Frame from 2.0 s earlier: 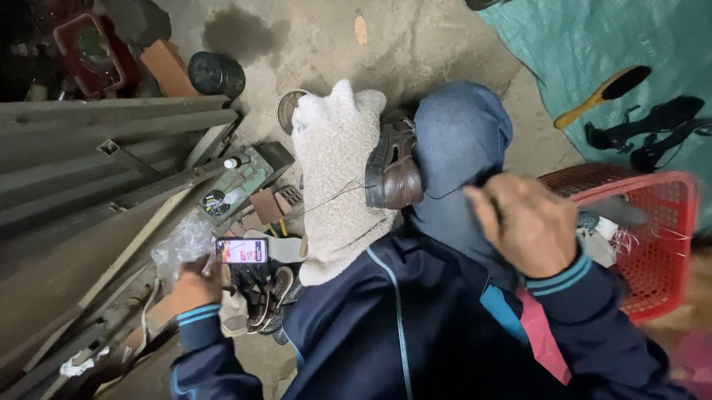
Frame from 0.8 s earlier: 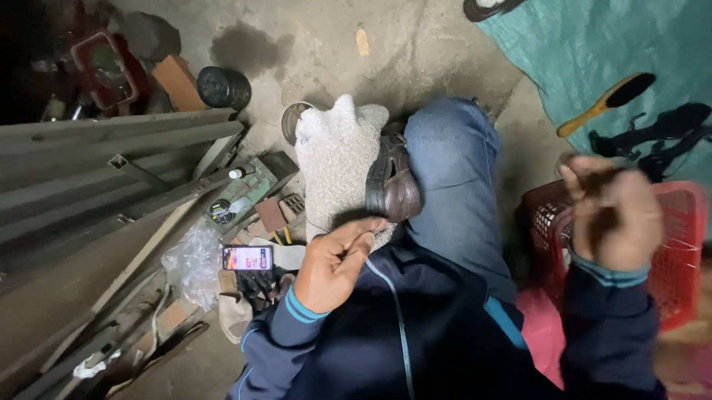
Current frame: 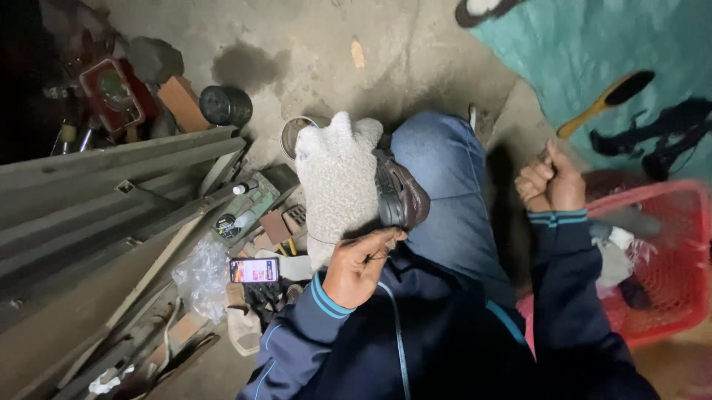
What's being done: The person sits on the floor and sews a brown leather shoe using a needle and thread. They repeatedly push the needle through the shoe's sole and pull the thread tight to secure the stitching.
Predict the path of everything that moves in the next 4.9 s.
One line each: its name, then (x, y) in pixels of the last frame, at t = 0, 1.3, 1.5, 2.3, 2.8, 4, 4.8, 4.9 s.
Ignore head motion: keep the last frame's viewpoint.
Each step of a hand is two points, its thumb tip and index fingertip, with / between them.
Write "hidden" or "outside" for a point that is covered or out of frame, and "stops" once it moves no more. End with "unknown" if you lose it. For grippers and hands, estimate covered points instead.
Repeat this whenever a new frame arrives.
brown leather shoe: (400, 198) (388, 197) (389, 198) (385, 199) (387, 199) (389, 197) (368, 208) (371, 207)
sewing awl needle: (376, 249) (341, 243) (341, 241) (347, 233) (358, 222) hidden (316, 227) (317, 225)
black thread: (462, 194) (334, 211) (334, 211) (334, 211) (334, 211) (334, 211) (424, 222) (404, 211)
left hand: (383, 245)/(401, 232) (335, 260)/(347, 243) (332, 260)/(345, 243) (333, 260)/(351, 238) (341, 252)/(364, 229) (355, 231)/(361, 231) (306, 234)/(318, 228) (309, 234)/(318, 226)
right hand: (550, 141)/(553, 165) (376, 230)/(376, 214) (380, 230)/(379, 212) (374, 229)/(378, 222) (375, 225)/(378, 223) (377, 228)/(379, 221) (487, 214)/(488, 209) (412, 216)/(410, 216)

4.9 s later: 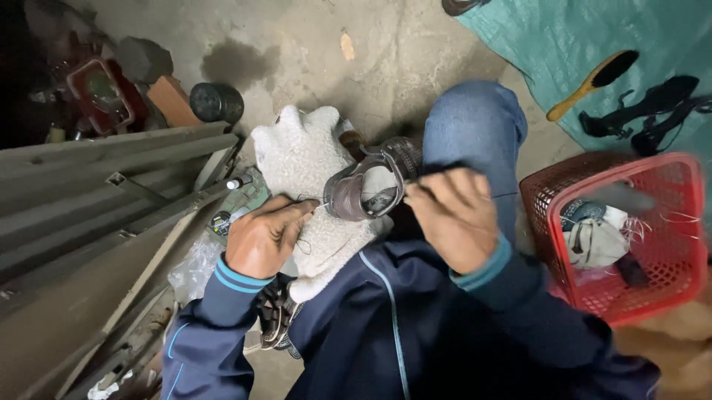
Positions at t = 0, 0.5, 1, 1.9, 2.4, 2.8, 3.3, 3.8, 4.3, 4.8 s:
brown leather shoe: (367, 187) (367, 189) (362, 189) (365, 196) (368, 193) (370, 175) (367, 178) (386, 176) (386, 176) (374, 184)
sewing awl needle: (314, 207) (317, 205) (318, 202) (331, 193) (314, 196) (300, 198) (282, 201) (313, 210) (296, 214) (318, 207)
black thread: (400, 187) (404, 225) hidden hidden hidden hidden (321, 190) (343, 191) (341, 184) (347, 184)
left hand: (306, 216)/(315, 208) (310, 214)/(318, 212) (309, 214)/(324, 209) (325, 210)/(323, 220) (330, 211)/(335, 209) (327, 200)/(327, 200) (311, 202)/(268, 204) (358, 227)/(324, 194) (324, 209)/(309, 211) (336, 201)/(339, 206)
right hand: (408, 192)/(407, 191) (460, 230)/(450, 238) (365, 194)/(352, 190) (351, 198)/(348, 191) (363, 202)/(363, 197) (385, 184)/(377, 180) (392, 179)/(386, 189) (489, 154)/(485, 148) (493, 155)/(487, 153) (356, 212)/(352, 161)

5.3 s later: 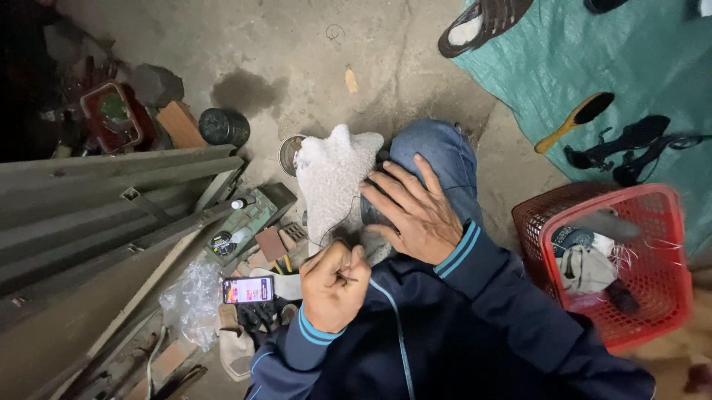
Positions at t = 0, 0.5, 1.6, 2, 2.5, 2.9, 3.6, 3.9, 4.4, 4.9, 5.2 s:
brown leather shoe: (373, 206) (391, 199) (391, 199) (391, 199) (400, 192) (402, 186) (393, 198) (387, 196) (388, 189) (390, 182) (391, 183)
sewing awl needle: (345, 276) (331, 248) (339, 241) (341, 238) (379, 239) (387, 235) (351, 245) (348, 248) (324, 244) (345, 227) (349, 224)
black thread: (345, 217) (350, 211) (339, 219) (445, 195) (450, 195) (450, 199) (376, 196) (341, 195) stops
left hand: (355, 245)/(342, 280) (344, 239)/(330, 239) (181, 298)/(187, 291) (358, 234)/(350, 201) (393, 233)/(407, 226) (396, 233)/(412, 227) (357, 242)/(367, 224) (362, 248)/(368, 227) (333, 253)/(333, 225) (344, 243)/(354, 223) (345, 241)/(357, 221)
right hand: (366, 223)/(360, 188) (423, 221)/(422, 192) (574, 169)/(570, 166) (579, 167)/(557, 182) (545, 143)/(541, 152) (544, 157)/(540, 165) (395, 233)/(395, 212) (382, 225)/(390, 202) (379, 212)/(386, 200) stops

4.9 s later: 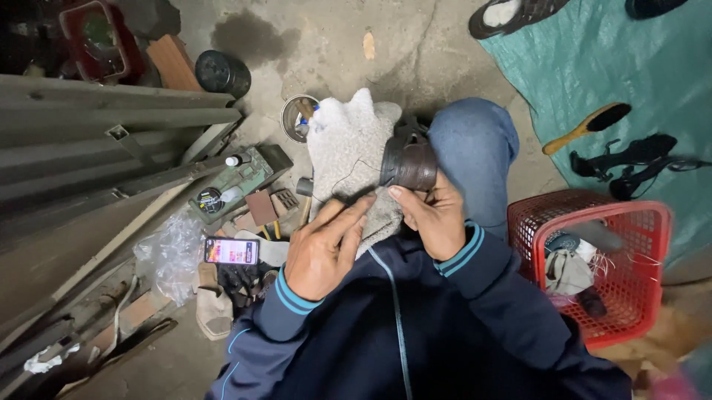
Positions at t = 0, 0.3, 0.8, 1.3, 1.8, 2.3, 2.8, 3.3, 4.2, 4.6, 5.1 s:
brown leather shoe: (409, 160) (410, 162) (408, 173) (406, 176) (408, 177) (407, 177) (406, 178) (408, 178) (395, 180) (383, 184) (383, 187)
sewing awl needle: (363, 202) (368, 199) (373, 200) (378, 195) (385, 188) (382, 192) (379, 191) (388, 185) (359, 180) (336, 184) (330, 190)
black thread: (354, 169) (354, 169) (354, 169) (354, 169) (354, 169) (354, 169) (354, 169) (354, 169) (354, 169) (382, 187) (425, 214)
left hand: (360, 219)/(374, 199) (361, 217)/(376, 197) (363, 220)/(378, 203) (356, 223)/(383, 201) (362, 215)/(385, 204) (352, 215)/(379, 200) (353, 216)/(380, 199) (365, 204)/(390, 190) (348, 196)/(358, 199) (321, 190)/(333, 185) (322, 196)/(336, 188)
right hand: (397, 188)/(401, 179) (398, 190)/(400, 178) (397, 197)/(400, 184) (387, 196)/(390, 187) (389, 191)/(393, 186) (389, 194)/(391, 184) (391, 199)/(394, 193) (392, 199)/(395, 195) (397, 212)/(408, 191) (583, 192)/(596, 203) (439, 220)/(434, 217)

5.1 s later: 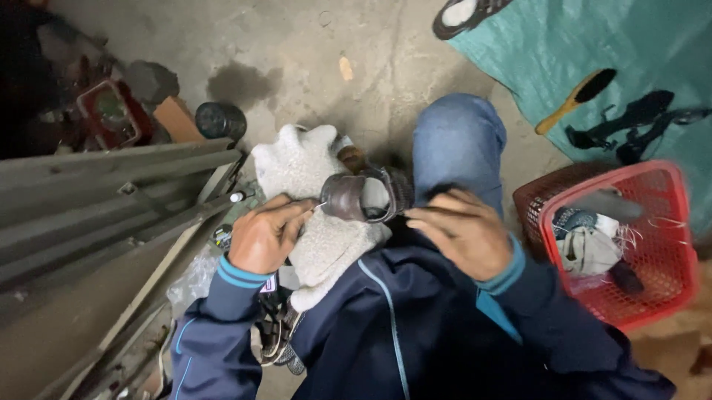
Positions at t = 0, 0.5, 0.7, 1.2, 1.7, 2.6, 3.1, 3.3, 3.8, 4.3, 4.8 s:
brown leather shoe: (363, 196) (350, 201) (348, 198) (347, 200) (359, 193) (369, 192) (380, 196) stops
sewing awl needle: (314, 207) (318, 204) (317, 203) (322, 204) (304, 204) (266, 204) (320, 216) (313, 214) (331, 196) (362, 194) (349, 193)
black thread: (398, 213) (389, 219) hidden hidden hidden (322, 194) (342, 186) (342, 177) (350, 180) (382, 187) (387, 187)
left hand: (307, 214)/(319, 204) (308, 212)/(316, 208) (308, 212)/(319, 207) (316, 214)/(324, 214) (321, 207)/(331, 203) (302, 210)/(252, 223) (347, 221)/(315, 226) (335, 209)/(316, 227) (348, 190)/(346, 191) (383, 197)/(382, 176) (363, 190)/(364, 175)
right hand: (412, 217)/(407, 214) (420, 218)/(415, 220) (374, 202)/(371, 193) (362, 202)/(355, 199) (366, 199)/(363, 194) (399, 192)/(394, 187) (533, 152)/(524, 152) (525, 178)/(530, 160) (399, 169)/(394, 155) (391, 181)/(392, 184) (406, 193)/(414, 190)

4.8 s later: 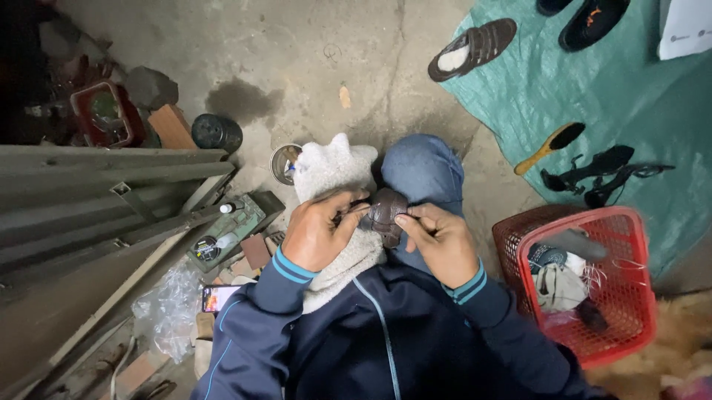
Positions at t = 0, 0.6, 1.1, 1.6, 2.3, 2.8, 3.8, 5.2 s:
brown leather shoe: (385, 213) (385, 213) (360, 216) (383, 214) (383, 214) (383, 214) (386, 216) (375, 218)
sewing awl needle: (349, 209) (352, 236) (322, 279) (301, 260) (246, 289) (195, 316) (352, 248) (328, 247)
black thread: (384, 207) (372, 233) (328, 207) (331, 205) (415, 221) (437, 200) (312, 236) (298, 244)
left hand: (363, 206)/(365, 193) (358, 238)/(361, 236) (342, 257)/(326, 286) (318, 250)/(304, 280) (342, 208)/(352, 171) (215, 320)/(222, 336) (366, 243)/(378, 234) (338, 242)/(343, 227)
right hand: (401, 214)/(408, 213) (380, 223)/(376, 221) (349, 231)/(344, 198) (384, 226)/(383, 187) (432, 224)/(434, 226) (528, 199)/(526, 185) (499, 190)/(495, 217) (371, 240)/(376, 213)

